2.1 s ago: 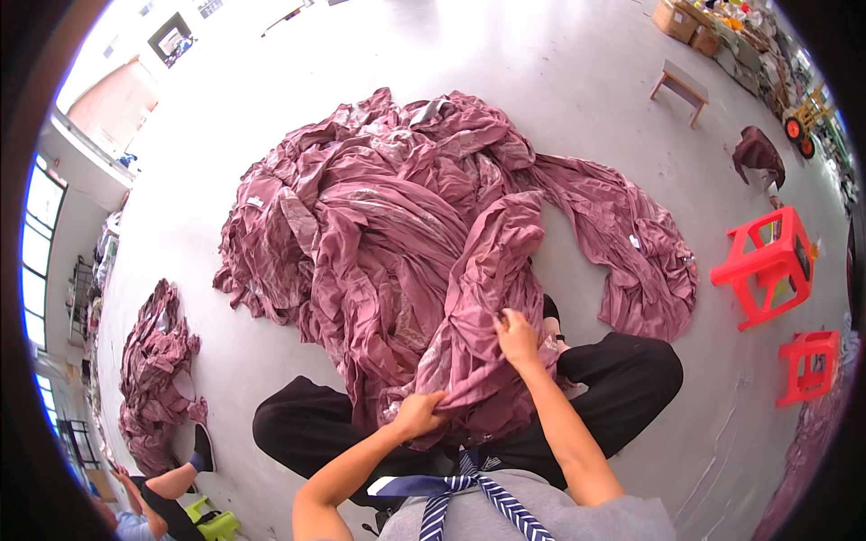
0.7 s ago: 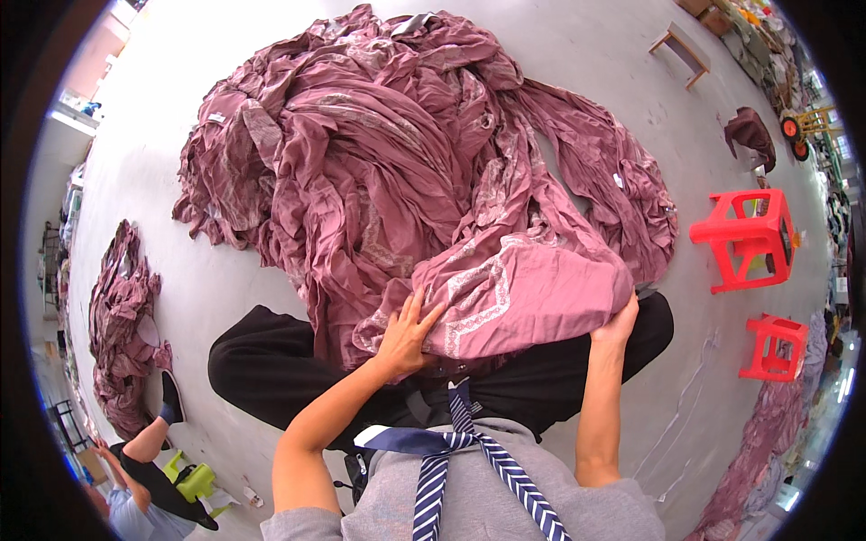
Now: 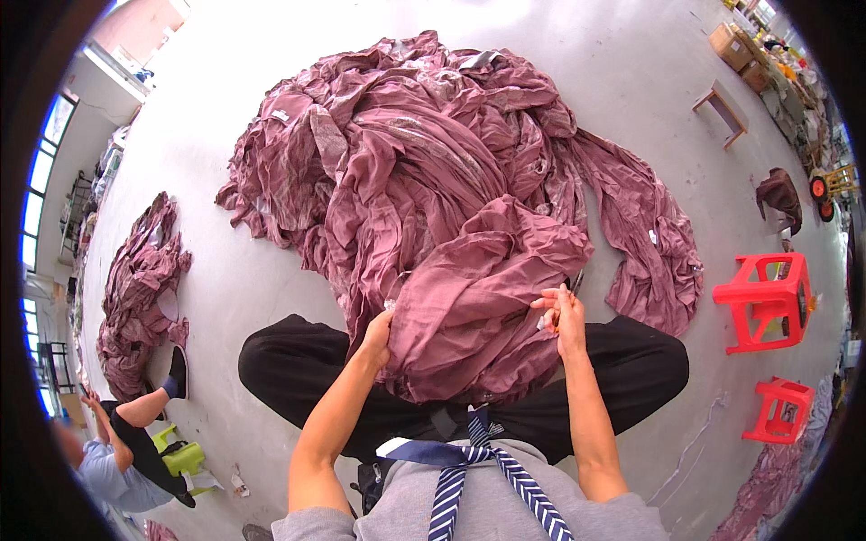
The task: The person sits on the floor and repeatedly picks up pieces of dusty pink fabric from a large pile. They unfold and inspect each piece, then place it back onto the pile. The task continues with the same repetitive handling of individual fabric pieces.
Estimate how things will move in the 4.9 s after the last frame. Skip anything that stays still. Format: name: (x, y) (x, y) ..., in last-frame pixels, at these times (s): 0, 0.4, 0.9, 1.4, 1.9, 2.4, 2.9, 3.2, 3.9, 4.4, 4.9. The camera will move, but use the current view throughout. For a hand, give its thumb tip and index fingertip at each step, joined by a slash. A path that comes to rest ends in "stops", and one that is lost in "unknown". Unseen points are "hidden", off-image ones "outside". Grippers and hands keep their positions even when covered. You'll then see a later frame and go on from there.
dusty pink embroidered garment: (480, 304) (492, 289) (492, 304) (491, 310) (485, 311) (506, 295) (519, 298) (522, 305) (560, 292) (544, 300) (499, 306)
orange-handled thread snips: (574, 287) (500, 303) (551, 347) (532, 315) (513, 283) (548, 241) (587, 234) (612, 230) (700, 268) (709, 328) (575, 333)
left hand: (400, 307)/(414, 304) (451, 340)/(452, 329) (440, 341)/(440, 333) (418, 346)/(417, 333) (423, 358)/(417, 315) (453, 334)/(457, 318) (468, 273)/(463, 269) (459, 318)/(458, 306) (447, 317)/(454, 307) (433, 274)/(435, 267) (437, 279)/(426, 277)
right hand: (564, 286)/(544, 295) (482, 306)/(487, 300) (532, 363)/(539, 360) (549, 350)/(553, 354) (501, 288)/(519, 255) (534, 244)/(538, 240) (553, 257)/(566, 223) (578, 239)/(579, 235) (675, 263)/(679, 259) (687, 325)/(691, 322) (556, 339)/(568, 319)

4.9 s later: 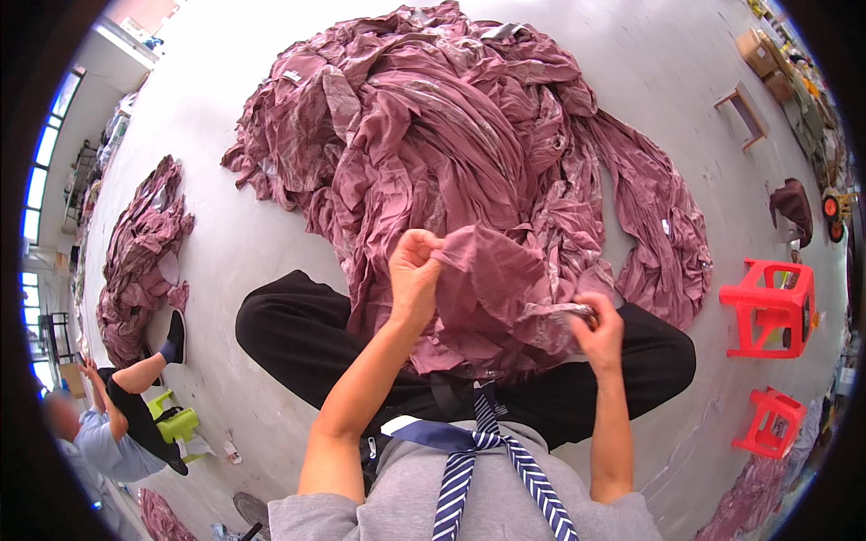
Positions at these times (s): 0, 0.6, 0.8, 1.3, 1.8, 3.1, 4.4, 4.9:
dusty pink embroidered garment: (507, 281) (608, 270) (634, 277) (663, 242) stops
dusty pink embroidered garment: hidden hidden hidden (554, 276) (552, 252) (486, 260) (491, 272) (477, 271)
orange-handled thread snips: (586, 315) hidden hidden hidden (598, 278) (553, 277) hidden hidden
left hand: (448, 247)/(436, 244) (479, 355)/(481, 337) (451, 341)/(453, 327) (470, 337)/(474, 324) (569, 316)/(564, 292) (395, 240)/(398, 230) (462, 284)/(469, 269) (411, 255)/(418, 247)
right hand: (566, 319)/(579, 300) (695, 278)/(699, 273) (725, 303)/(735, 290) (551, 316)/(569, 287) (580, 292)/(586, 297) (540, 289)/(547, 284) (515, 307)/(527, 313) (536, 286)/(529, 296)

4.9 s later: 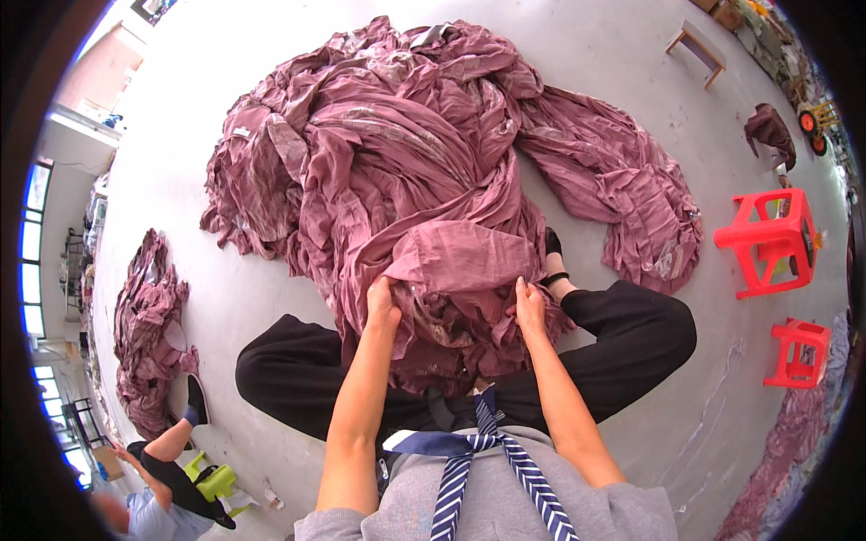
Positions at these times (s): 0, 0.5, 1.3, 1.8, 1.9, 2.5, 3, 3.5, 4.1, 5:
dusty pink embroidered garment: (457, 277) (440, 247) (483, 245) (494, 249) (491, 244) (475, 241) (497, 245) (452, 275) (442, 276) (480, 277)
orange-handled thread snips: hidden (569, 230) (616, 225) (633, 207) (622, 193) (571, 181) hidden hidden (454, 280) (511, 291)
left hand: (390, 276)/(395, 267) (338, 204)/(338, 197) (410, 288)/(407, 264) (394, 265)/(390, 261) (388, 265)/(378, 255) (486, 300)/(503, 272) (475, 337)/(477, 319) (434, 331)/(415, 320) (362, 296)/(363, 291) (414, 321)/(414, 304)
right hand: (518, 279)/(515, 290) (548, 239)/(549, 239) (596, 226)/(595, 226) (614, 206)/(611, 203) (603, 192)/(602, 190) (556, 176)/(556, 178) (638, 179)/(645, 183) (510, 254)/(508, 243) (442, 285)/(439, 274) (492, 290)/(498, 282)

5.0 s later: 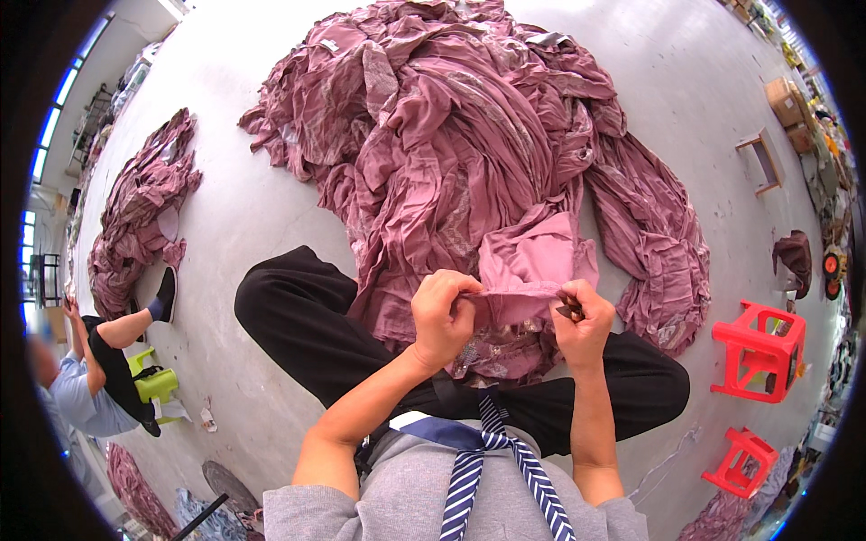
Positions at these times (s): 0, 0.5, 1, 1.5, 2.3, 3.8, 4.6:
dusty pink embroidered garment: (525, 281) (529, 287) (528, 281) (534, 280) (562, 293) (674, 259) (674, 259)
dusty pink embroidered garment: hidden hidden hidden hidden hidden (534, 306) (577, 269)
orange-handled thread snips: (571, 307) (594, 289) (564, 358) (538, 317) hidden (584, 283) (636, 316)
left hand: (462, 302)/(474, 286) (492, 318)/(495, 304) (484, 296)/(470, 286) (487, 299)/(477, 286) (455, 273)/(448, 265) (485, 321)/(493, 309) (511, 316)/(507, 318)
right hand: (554, 300)/(562, 295) (571, 288)/(575, 291) (552, 343)/(565, 319) (532, 330)/(555, 311) (651, 313)/(651, 305) (579, 294)/(576, 294) (614, 324)/(602, 315)

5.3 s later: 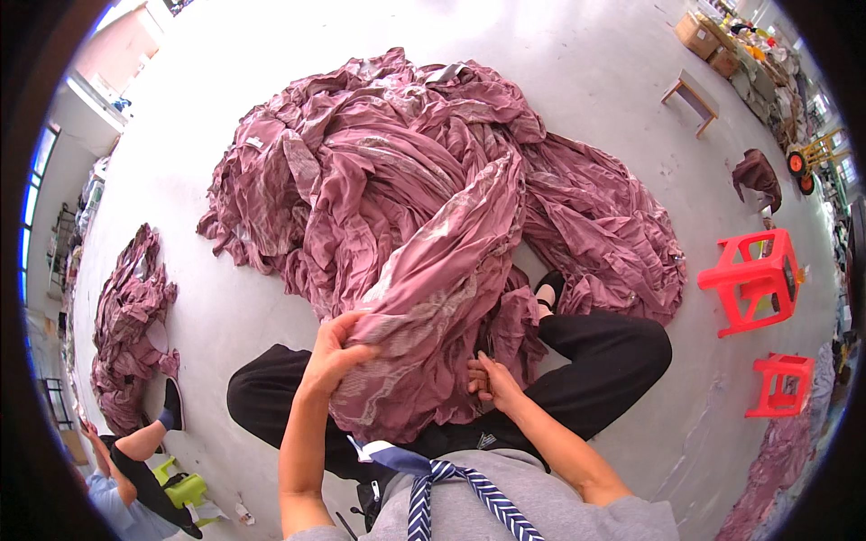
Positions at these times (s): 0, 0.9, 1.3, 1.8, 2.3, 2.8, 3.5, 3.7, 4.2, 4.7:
dusty pink embroidered garment: (426, 311) (461, 318) (463, 332) (475, 325) (474, 308) (453, 310) stops
orange-handled thread snips: (480, 354) (518, 309) (536, 286) (552, 250) hidden hidden (472, 297) (480, 293) (480, 291) (481, 311)
left hand: (377, 351)/(382, 315) (409, 356)/(412, 354) (390, 353)/(384, 342) (403, 358)/(398, 349) (392, 334)/(393, 331) (387, 317)/(388, 316) (416, 329)/(414, 304) (447, 346)/(447, 314) (452, 331)/(447, 311) (427, 315)/(433, 318)
right hand: (480, 353)/(468, 363) (444, 364)/(444, 347) (517, 285)/(521, 284) (529, 252)/(530, 251) (562, 209)/(559, 210) (456, 317)/(443, 293) (460, 309)/(458, 312) (463, 307)/(462, 312) (459, 303)/(464, 307) (464, 316)/(477, 302)

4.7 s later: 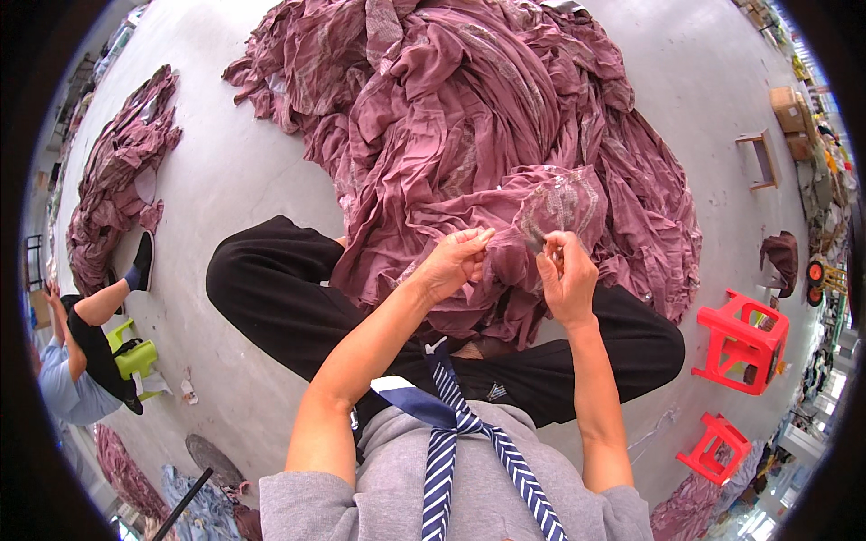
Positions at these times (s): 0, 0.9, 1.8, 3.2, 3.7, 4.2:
orange-handled thread snips: (552, 253) (549, 251) (565, 231) (562, 287) (539, 319) (581, 287)
left hand: (483, 233)/(489, 239) (496, 235)/(490, 249) (508, 239)/(514, 251) (503, 275)/(504, 267) (495, 280)/(488, 279) (476, 297)/(482, 283)
right hand: (533, 251)/(549, 241) (524, 263)/(537, 234) (551, 241)/(554, 251) (558, 284)/(562, 276) (548, 298)/(557, 297) (579, 285)/(585, 277)

